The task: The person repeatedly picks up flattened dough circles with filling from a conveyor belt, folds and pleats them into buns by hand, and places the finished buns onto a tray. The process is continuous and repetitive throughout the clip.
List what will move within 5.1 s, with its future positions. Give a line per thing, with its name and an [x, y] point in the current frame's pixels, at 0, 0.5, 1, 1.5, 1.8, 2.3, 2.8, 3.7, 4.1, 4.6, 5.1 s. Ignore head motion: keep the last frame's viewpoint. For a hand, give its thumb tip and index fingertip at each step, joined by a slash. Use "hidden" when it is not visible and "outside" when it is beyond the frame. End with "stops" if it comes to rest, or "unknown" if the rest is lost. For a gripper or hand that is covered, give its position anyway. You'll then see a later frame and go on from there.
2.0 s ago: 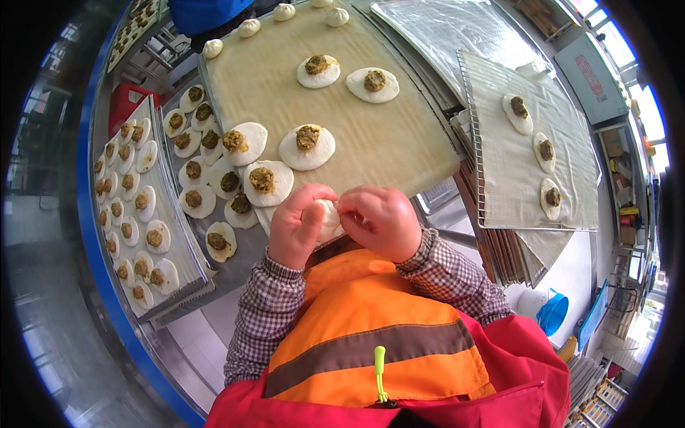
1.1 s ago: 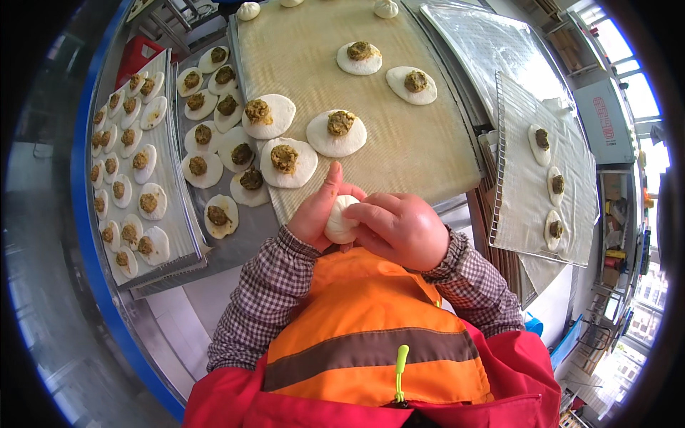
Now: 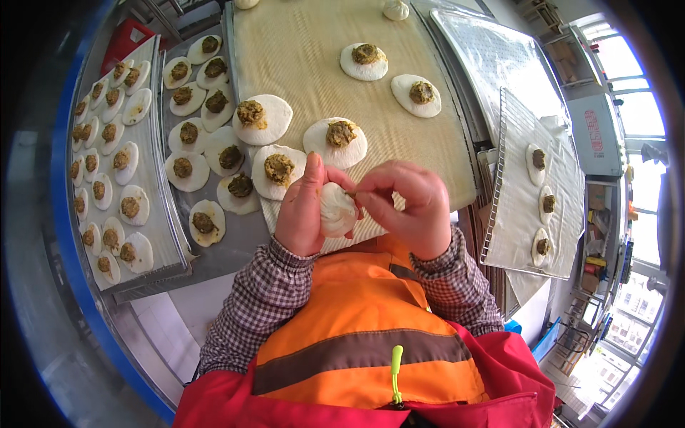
white filled dough bun: [337, 210] [325, 251] [261, 42] [237, 24] [250, 24] stops
white dough round with filling: [536, 164] [536, 164] [536, 164] [536, 164] [531, 163] [524, 161] [544, 173] [327, 245] [318, 255] [317, 244] [312, 238]
left hand: [301, 154]/[348, 188] [279, 191]/[340, 221] [163, 155]/[212, 119] [164, 146]/[205, 132] [303, 104]/[352, 130] [523, 158]/[514, 128] [551, 162]/[537, 157] [336, 240]/[337, 219] [328, 249]/[332, 233] [320, 229]/[326, 215] [320, 223]/[327, 204]
right hand: [364, 199]/[364, 189] [341, 277]/[343, 257] [255, 61]/[256, 26] [238, 44]/[245, 9] [491, 62]/[495, 66] [525, 148]/[526, 150] [550, 160]/[544, 147] [344, 226]/[346, 214] [337, 236]/[335, 223] stops

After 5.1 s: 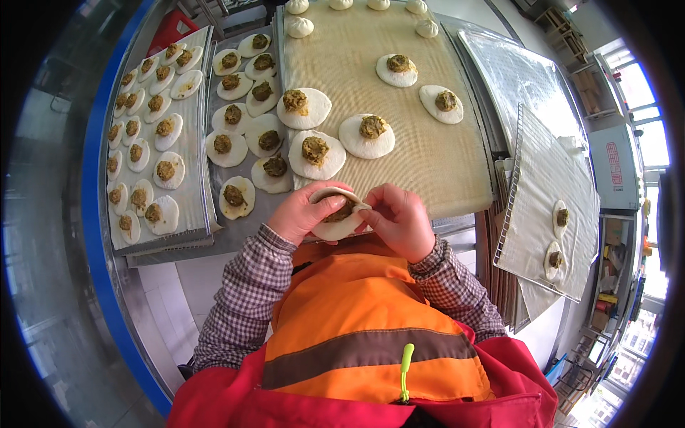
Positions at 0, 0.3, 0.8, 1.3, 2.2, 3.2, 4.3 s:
white dough round with filling: [337, 213] [341, 210] [341, 217] [338, 199] [349, 213] [347, 198] [346, 215]
left hand: [346, 200]/[354, 187] [347, 212]/[348, 199] [349, 219]/[354, 199] [349, 195]/[350, 182] [350, 214]/[359, 202] [324, 174]/[347, 177] [330, 187]/[350, 193]

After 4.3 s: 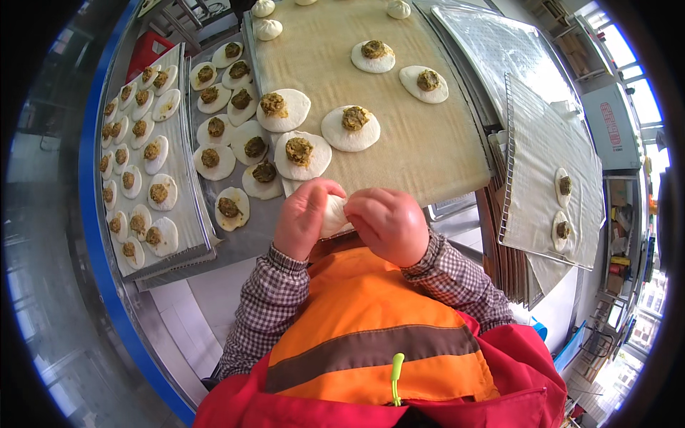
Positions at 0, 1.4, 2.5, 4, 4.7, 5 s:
white dough round with filling: [334, 215] [342, 201] [335, 195] [310, 18] stops
white dough round with filling: [563, 187] [563, 187] [563, 187] [562, 188] [592, 180] [512, 176]
left hand: [315, 188]/[339, 189] [298, 140]/[350, 166] [245, 151]/[323, 145] [555, 181]/[551, 154] [583, 178]/[578, 168] [498, 175]/[496, 160]
right hand: [352, 213]/[351, 205] [372, 114]/[374, 103] [332, 217]/[328, 164] [563, 192]/[560, 191] [589, 177]/[583, 175] [516, 174]/[519, 162]

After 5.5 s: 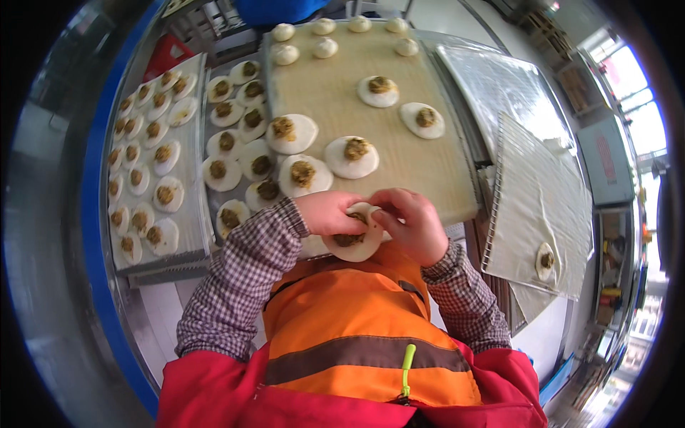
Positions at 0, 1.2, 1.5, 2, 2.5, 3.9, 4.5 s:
white dough round with filling: [353, 232] [338, 229] [335, 227] [337, 226] [341, 230] [339, 233] [344, 220]
left hand: [370, 228]/[378, 212] [344, 226]/[347, 215] [341, 221]/[347, 211] [346, 222]/[348, 211] [340, 232]/[344, 213] [343, 225]/[355, 212] [339, 205]/[351, 200]
right hand: [380, 214]/[382, 206] [356, 222]/[359, 214] [357, 226]/[359, 218] [357, 226]/[362, 218] [358, 227]/[357, 215] [351, 231]/[354, 221] [357, 225]/[359, 215]

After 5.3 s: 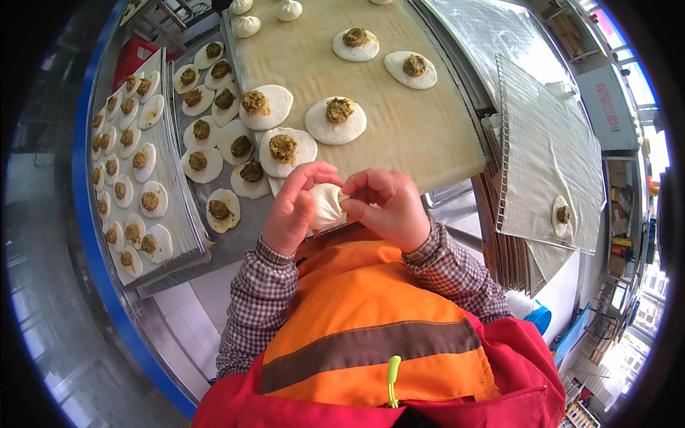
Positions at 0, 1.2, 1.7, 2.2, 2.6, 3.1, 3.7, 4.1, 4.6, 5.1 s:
white dough round with filling: [326, 207] [328, 208] [334, 197] [308, 153] [320, 159] [314, 200] outside [331, 6] outside outside
left hand: [287, 178]/[334, 180] [288, 164]/[341, 186] [297, 155]/[348, 165] [263, 114]/[318, 130] [272, 110]/[332, 138] [257, 146]/[324, 173] [215, 102]/[273, 84] [254, 96]/[314, 105] [552, 196]/[546, 180] [546, 220]/[555, 204]
right hand: [347, 209]/[346, 191] [347, 226]/[345, 207] [351, 210]/[347, 193] [354, 109]/[356, 103] [348, 139]/[349, 130] [336, 223]/[330, 196] [338, 7]/outside [327, 17]/outside [577, 199]/[574, 198] [565, 213]/[565, 205]

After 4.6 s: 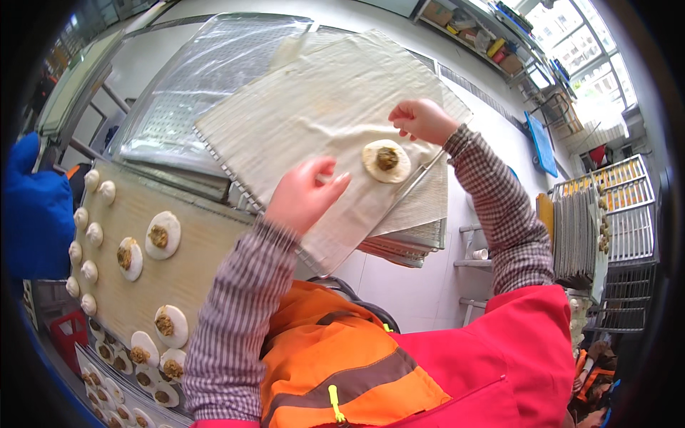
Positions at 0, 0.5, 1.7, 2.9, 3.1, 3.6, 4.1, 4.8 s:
white dough round with filling: [386, 160] [391, 169] [241, 330] [204, 387] [212, 387] [215, 402] [230, 420] [225, 421]
left hand: [343, 181]/[331, 166] [384, 174]/[378, 150] [234, 327]/[227, 310] [197, 379]/[199, 361] [207, 375]/[208, 363] [207, 396]/[204, 381] [222, 415]/[215, 403] [222, 419]/[217, 408]
right hand: [391, 121]/[390, 120] [400, 136]/[394, 128] [265, 288]/[249, 278] [200, 373]/[193, 367] [203, 376]/[193, 369] [213, 392]/[210, 386] [229, 406]/[224, 403] [229, 413]/[223, 408]

